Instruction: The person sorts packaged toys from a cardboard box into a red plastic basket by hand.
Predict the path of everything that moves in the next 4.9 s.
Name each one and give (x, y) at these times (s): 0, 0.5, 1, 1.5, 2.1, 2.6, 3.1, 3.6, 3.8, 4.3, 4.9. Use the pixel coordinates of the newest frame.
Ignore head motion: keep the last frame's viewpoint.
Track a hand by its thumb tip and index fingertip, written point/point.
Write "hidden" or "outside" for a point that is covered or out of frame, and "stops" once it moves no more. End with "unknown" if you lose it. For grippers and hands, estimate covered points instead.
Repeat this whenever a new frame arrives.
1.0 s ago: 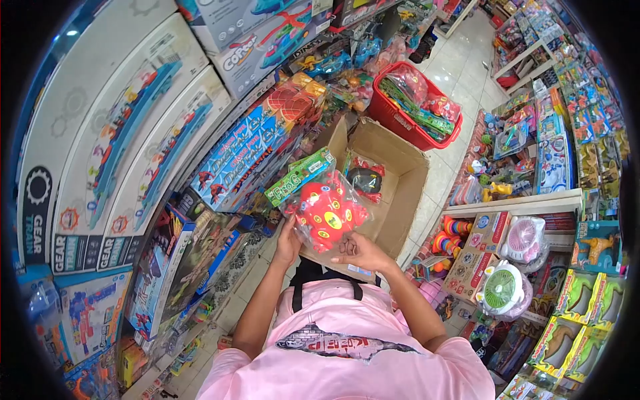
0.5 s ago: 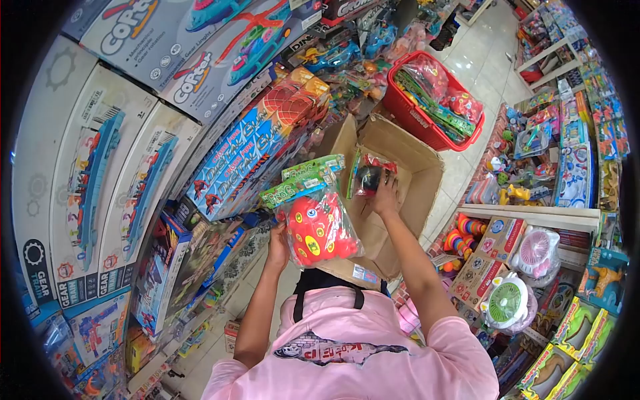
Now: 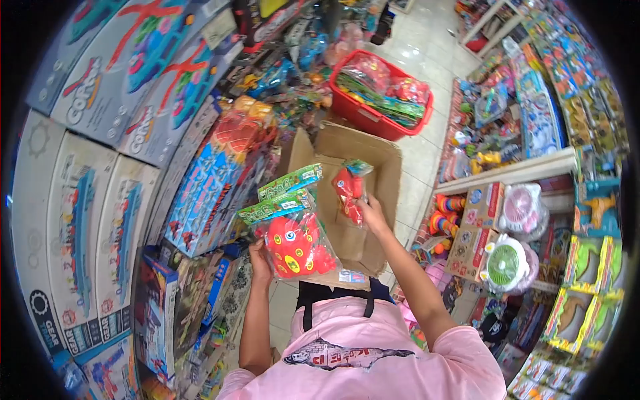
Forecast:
red frog toy in plastic bag: (291, 238) (365, 236) (437, 222) (420, 170) (360, 124) (348, 143) (344, 147) (354, 133) (354, 137) (392, 128) (369, 123)
green frog toy in plastic bag: (302, 186) (390, 202) (455, 196) (436, 149) (373, 104) (354, 117) (348, 120) (356, 107) (357, 109) (408, 97) (409, 84)
red frog toy in plastic bag: (351, 192) (470, 220) (512, 225) (510, 181) (464, 93) (410, 72) (363, 69) (360, 74) (360, 75) (375, 61) (375, 61)
left hand: (256, 242)/(269, 233) (333, 235)/(346, 225) (418, 223)/(425, 217) (400, 172)/(406, 167) (336, 130)/(338, 122) (327, 163)/(331, 154) (329, 171)/(330, 162) (337, 152)/(341, 146) (334, 156)/(336, 146) (366, 134)/(370, 126) (348, 136)/(344, 129)
right hand: (355, 202)/(359, 192) (467, 229)/(460, 219) (506, 232)/(498, 223) (506, 190)/(497, 185) (465, 111)/(463, 104) (412, 86)/(416, 85) (371, 81)/(375, 78) (366, 92)/(374, 93) (370, 93)/(372, 92) (414, 91)/(405, 93) (423, 88)/(420, 88)

